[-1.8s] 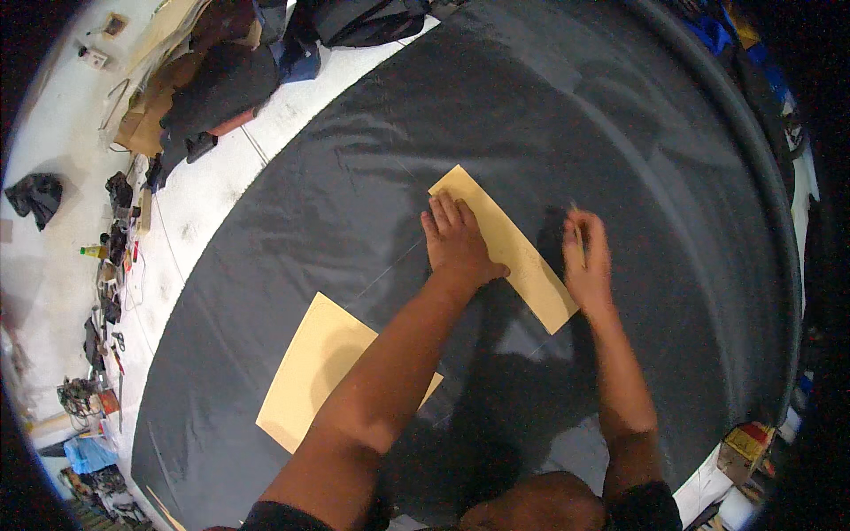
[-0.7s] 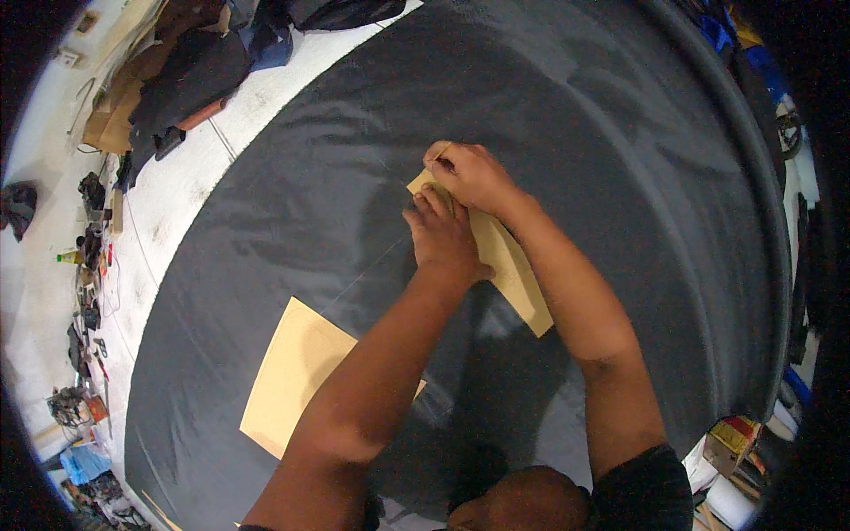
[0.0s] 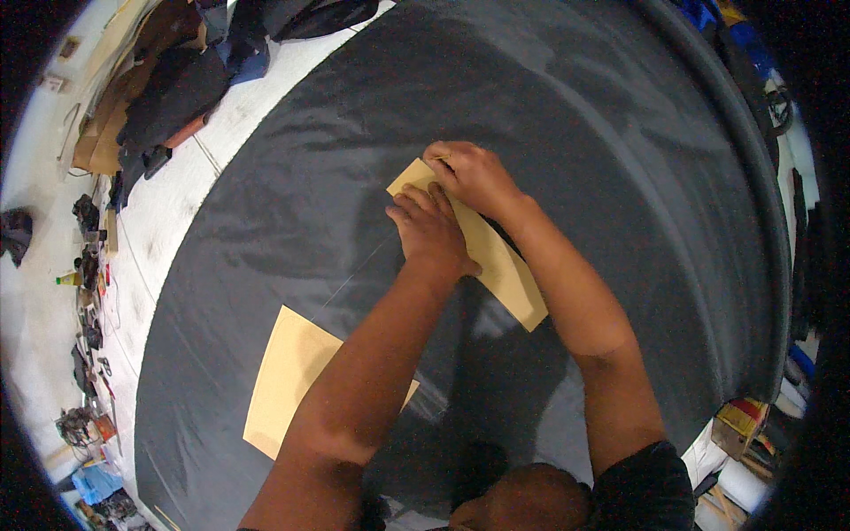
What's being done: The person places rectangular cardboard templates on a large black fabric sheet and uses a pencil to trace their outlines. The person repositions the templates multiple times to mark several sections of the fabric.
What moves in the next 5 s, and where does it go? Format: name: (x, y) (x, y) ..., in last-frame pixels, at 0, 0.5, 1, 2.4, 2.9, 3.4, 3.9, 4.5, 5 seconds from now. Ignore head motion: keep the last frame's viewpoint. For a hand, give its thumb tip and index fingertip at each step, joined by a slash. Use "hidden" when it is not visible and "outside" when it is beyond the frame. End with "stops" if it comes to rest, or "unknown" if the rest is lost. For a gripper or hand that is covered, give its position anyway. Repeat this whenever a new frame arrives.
narrow cardboard strip template: (471, 239) (471, 239) (471, 239) (339, 136) (333, 128) (479, 179) (499, 215) (480, 290) (468, 322)
pencil: (440, 159) (464, 193) (530, 265) (466, 442) (453, 460) (446, 460) (444, 455) (454, 451) (477, 426)
left hand: (472, 272)/(428, 186) (469, 272)/(427, 186) (462, 268)/(424, 181) (360, 171)/(326, 135) (351, 161)/(321, 126) (497, 224)/(471, 181) (525, 263)/(496, 219) (497, 339)/(480, 301) (322, 509)/(325, 482)
right hand: (433, 163)/(431, 156) (467, 201)/(464, 191) (537, 279)/(532, 268) (487, 443)/(486, 437) (449, 454)/(447, 446) (437, 465)/(436, 453) (438, 481)/(441, 465) (447, 482)/(455, 465) (455, 474)/(469, 456)

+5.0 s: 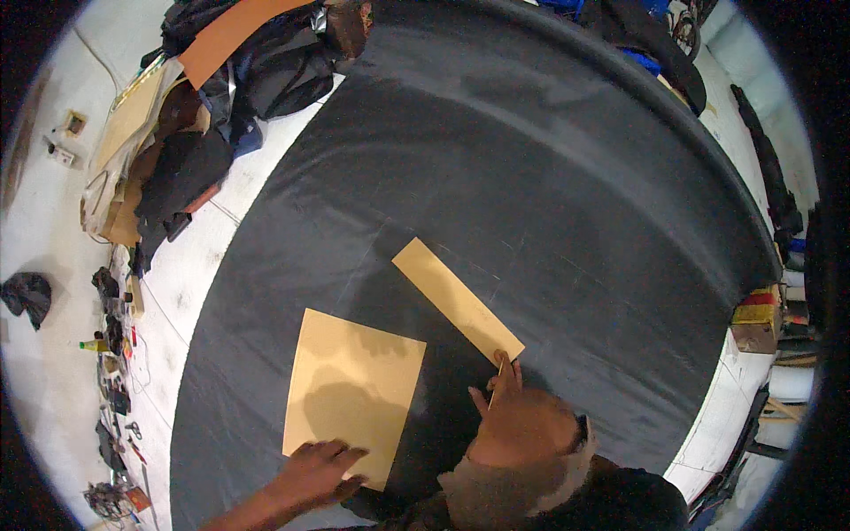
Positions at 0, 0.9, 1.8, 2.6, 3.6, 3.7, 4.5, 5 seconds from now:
narrow cardboard strip template: (458, 301) (455, 292) (380, 295) (377, 301) (386, 303) (387, 298) stops
large rectangular cardboard template: (353, 398) (353, 398) (353, 398) (353, 398) (353, 398) (353, 398) (363, 402) (416, 392)
pencil: (494, 388) (507, 333) (458, 303) (446, 312) (439, 312) (443, 309) (430, 386) hidden
left hand: (366, 478)/(364, 450) outside/(308, 526) outside/(338, 509) outside/(324, 518) outside/(340, 516) outside/(343, 515) outside/(355, 496) outside/(331, 525)
right hand: (489, 439)/(497, 418) (485, 344)/(502, 322) (444, 318)/(448, 299) (439, 325)/(437, 312) (432, 323)/(430, 312) (432, 318)/(431, 306) (442, 404)/(425, 390) (477, 403)/(468, 382)

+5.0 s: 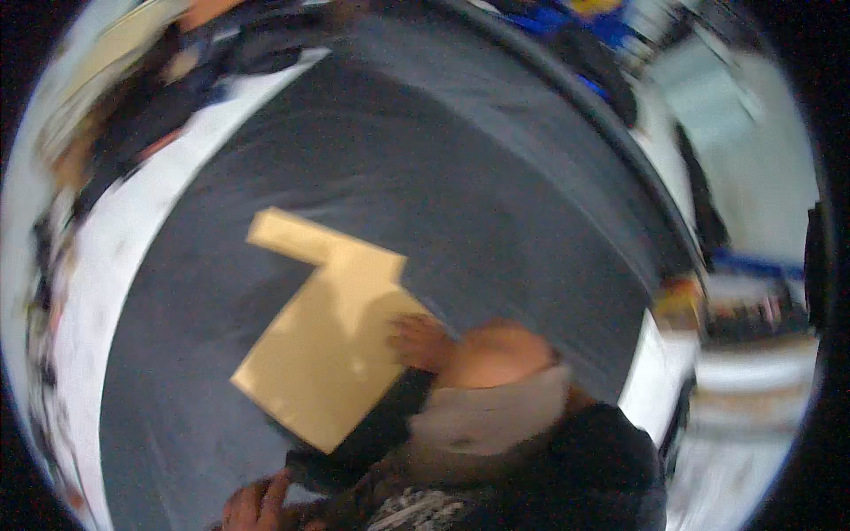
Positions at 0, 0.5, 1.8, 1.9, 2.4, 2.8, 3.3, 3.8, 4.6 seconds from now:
large rectangular cardboard template: (337, 348) (436, 276) (569, 243) stops
pencil: hidden hidden (534, 290) (537, 287) (630, 255) hidden hidden hidden hidden
roll of black fabric: (578, 93) (578, 93) (578, 93) (578, 93) (578, 93) (578, 93) (538, 89) (521, 78) (577, 128)
left hand: (309, 525)/(279, 477) (262, 484)/(239, 435) (219, 394)/(189, 365) (265, 382)/(235, 355) (298, 350)/(273, 333) (281, 357)/(251, 342) (624, 346)/(605, 317) (621, 367)/(602, 347) (572, 352)/(545, 335)
right hand: (397, 360)/(387, 338) (481, 320)/(486, 300) (523, 295)/(527, 291) (523, 289)/(527, 286) (629, 256)/(631, 258) (657, 218)/(657, 216) (635, 183)/(633, 176) (628, 191)/(628, 177) (625, 202)/(644, 180)

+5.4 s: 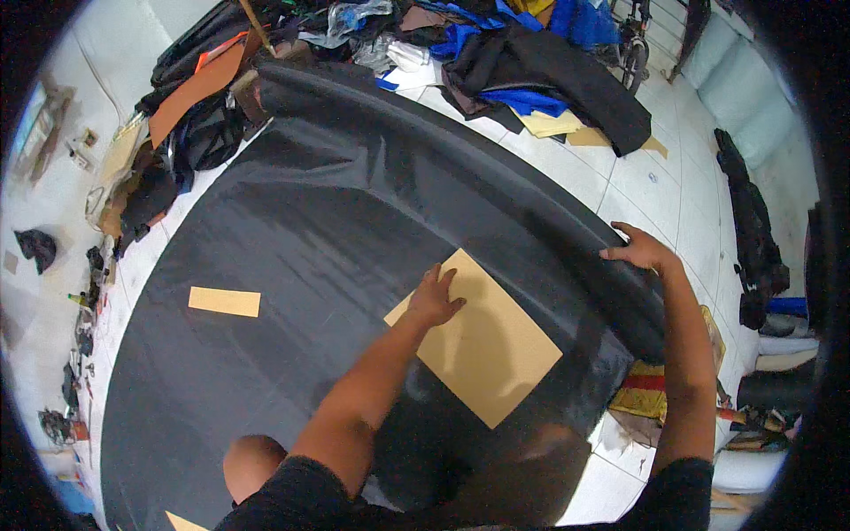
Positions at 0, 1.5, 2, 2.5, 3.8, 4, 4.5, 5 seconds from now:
large rectangular cardboard template: (474, 336) (474, 336) (474, 336) (488, 345) (528, 384) stops
roll of black fabric: (485, 159) (471, 144) (469, 146) (552, 233) stops
left hand: (463, 302)/(452, 269) (514, 270)/(503, 240) (449, 272)/(454, 251) (367, 353)/(379, 320) (441, 382)/(454, 360) stops
right hand: (604, 257)/(615, 228) (612, 251)/(633, 223) (610, 278)/(626, 244) (497, 420)/(515, 403) (564, 450)/(575, 453) stops

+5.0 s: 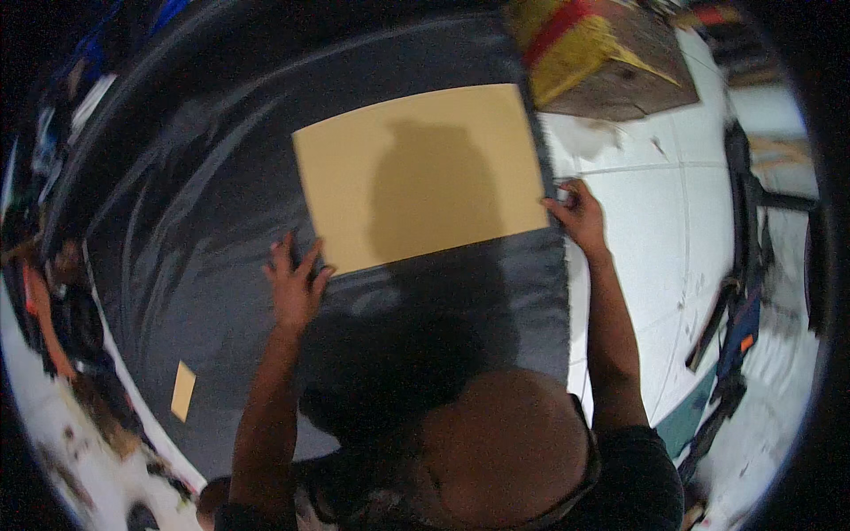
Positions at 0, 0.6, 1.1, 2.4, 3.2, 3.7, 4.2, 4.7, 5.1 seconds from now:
pencil: (570, 191) (573, 186) (574, 182) (574, 174) (572, 185) (569, 186) (577, 184) (415, 186) (342, 256)
left hand: (329, 270)/(319, 242) (334, 267)/(328, 239) (343, 266)/(334, 236) (326, 272)/(318, 241) (340, 268)/(329, 238) (435, 288)/(418, 250) (442, 284)/(425, 247) (443, 269)/(419, 238) (447, 265)/(429, 240)
right hand: (546, 201)/(563, 188) (552, 199)/(568, 189) (554, 195)/(568, 182) (542, 204)/(562, 190) (545, 202)/(565, 190) (550, 200)/(566, 187) (555, 197)/(569, 188) (417, 197)/(411, 198) (337, 266)/(339, 259)

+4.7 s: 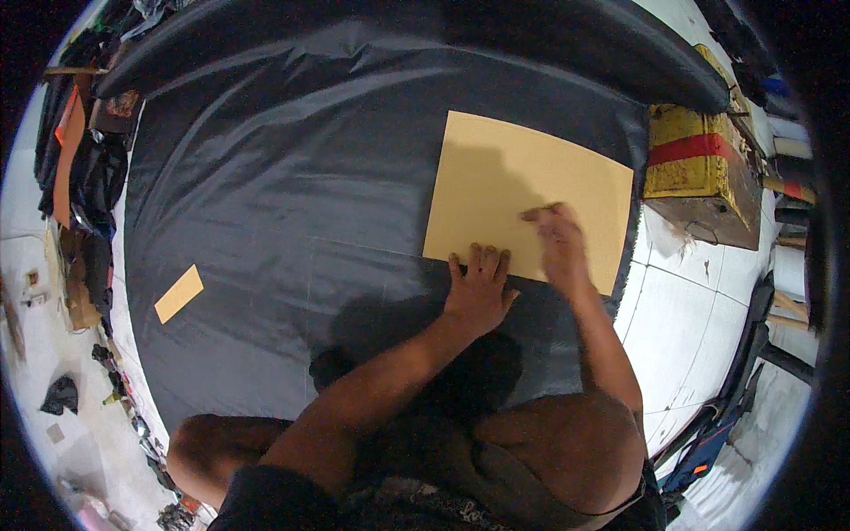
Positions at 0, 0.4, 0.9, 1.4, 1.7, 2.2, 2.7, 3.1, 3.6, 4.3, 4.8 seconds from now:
pencil: (539, 212) (439, 240) (441, 203) (445, 183) (453, 145) (461, 109) (462, 108) (505, 122) (538, 135) (636, 177) (637, 180)
left hand: (517, 293)/(507, 257) (518, 291)/(509, 262) (516, 290)/(504, 257) (505, 275)/(504, 240) (502, 268)/(505, 237) (499, 268)/(507, 230) (493, 267)/(504, 230) stops
right hand: (539, 222)/(528, 220) (432, 247)/(431, 241) (435, 209)/(436, 202) (439, 188)/(442, 183) (448, 148)/(450, 144) (458, 114)/(460, 111) (457, 110)/(458, 108) (500, 123)/(502, 121) (533, 136)/(533, 133) (633, 173)/(635, 172) (638, 176)/(638, 176)

